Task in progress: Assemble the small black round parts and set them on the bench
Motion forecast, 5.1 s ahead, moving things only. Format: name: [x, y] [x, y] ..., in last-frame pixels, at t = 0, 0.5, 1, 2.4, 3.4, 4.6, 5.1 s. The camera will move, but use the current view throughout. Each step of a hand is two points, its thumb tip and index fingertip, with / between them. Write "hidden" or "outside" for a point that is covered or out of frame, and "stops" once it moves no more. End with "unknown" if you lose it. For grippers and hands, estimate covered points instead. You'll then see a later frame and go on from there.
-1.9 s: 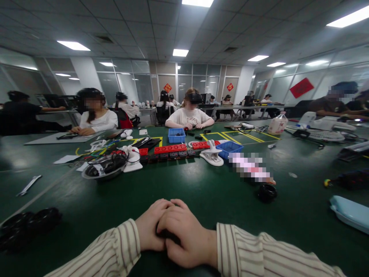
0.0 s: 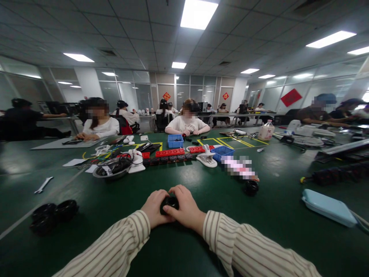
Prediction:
left hand: [173, 217]/[171, 200] [170, 219]/[174, 204] [173, 216]/[169, 204] [166, 218]/[171, 209] [167, 217]/[172, 203] unknown
right hand: [165, 209]/[168, 196] [171, 211]/[163, 206] [166, 205]/[171, 197] [172, 213]/[164, 210] [169, 213]/[165, 203] unknown

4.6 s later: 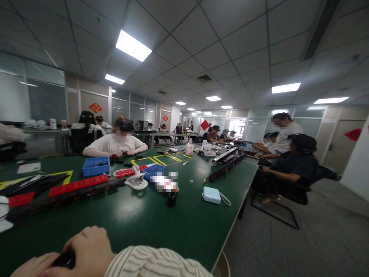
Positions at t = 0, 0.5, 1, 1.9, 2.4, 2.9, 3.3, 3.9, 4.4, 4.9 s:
small black round part: hidden hidden [52, 276] outside [53, 274] outside outside outside outside [54, 276]

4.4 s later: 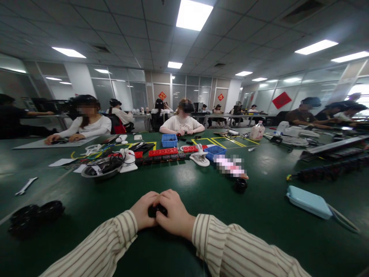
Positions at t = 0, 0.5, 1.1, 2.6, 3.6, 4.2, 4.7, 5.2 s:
right hand: [158, 213]/[155, 209] [152, 213]/[158, 200] [158, 217]/[154, 216] [158, 214]/[156, 209] [159, 217]/[154, 212] [159, 214]/[156, 211] [155, 212]/[158, 202] [160, 217]/[156, 219]

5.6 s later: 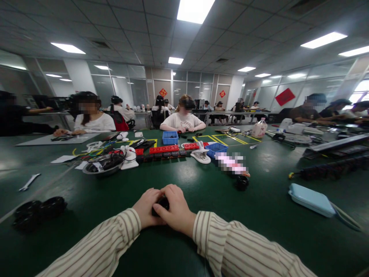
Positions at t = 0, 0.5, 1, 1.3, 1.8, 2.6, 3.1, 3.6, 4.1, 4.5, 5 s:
left hand: [164, 220]/[167, 199] [161, 217]/[166, 206] [163, 217]/[167, 198] [161, 215]/[165, 203] [162, 216]/[166, 200] [164, 218]/[167, 199] [160, 216]/[164, 207] [162, 215]/[165, 201] [161, 217]/[166, 202] [163, 218]/[166, 201] [160, 217]/[164, 208]
right hand: [156, 208]/[158, 200] [160, 216]/[157, 219] [154, 209]/[159, 200] [161, 210]/[157, 205] [157, 206]/[159, 197] [156, 209]/[158, 200] [161, 213]/[156, 212] [156, 207]/[159, 202] [162, 214]/[154, 209] [155, 207]/[159, 197] [161, 213]/[156, 214]

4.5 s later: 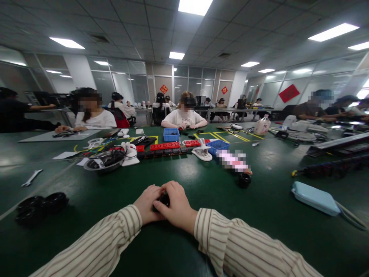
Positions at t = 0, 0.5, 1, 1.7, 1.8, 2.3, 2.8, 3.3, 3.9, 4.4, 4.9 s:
small black round part: [163, 201] [159, 206] [163, 202] [162, 205] [162, 203] [159, 208] [163, 201] [159, 206] [162, 202] [161, 208] [163, 202]
left hand: [164, 215]/[167, 197] [161, 214]/[165, 205] [164, 213]/[167, 198] [165, 216]/[170, 197] [166, 215]/[169, 196] [163, 214]/[168, 203] [164, 214]/[167, 198] [162, 212]/[166, 202] [164, 212]/[167, 199] stops
right hand: [156, 204]/[160, 194] [162, 210]/[157, 211] [155, 204]/[160, 198] [158, 208]/[156, 200] [157, 206]/[158, 195] [161, 211]/[158, 214] [157, 204]/[160, 192] [162, 210]/[157, 212] [155, 205]/[161, 198] [159, 209]/[157, 206] [157, 204]/[161, 199]

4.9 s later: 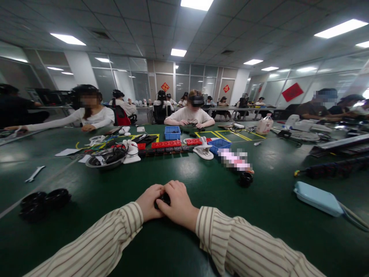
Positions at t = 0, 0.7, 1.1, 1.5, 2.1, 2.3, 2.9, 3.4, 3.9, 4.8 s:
right hand: [159, 201]/[163, 197] [158, 202]/[163, 194] [164, 205]/[160, 203] [157, 202]/[163, 193] [163, 207]/[159, 205] [160, 204]/[159, 194] [163, 204]/[160, 202] [159, 202]/[162, 191] [164, 206]/[158, 204] [164, 206]/[159, 208]

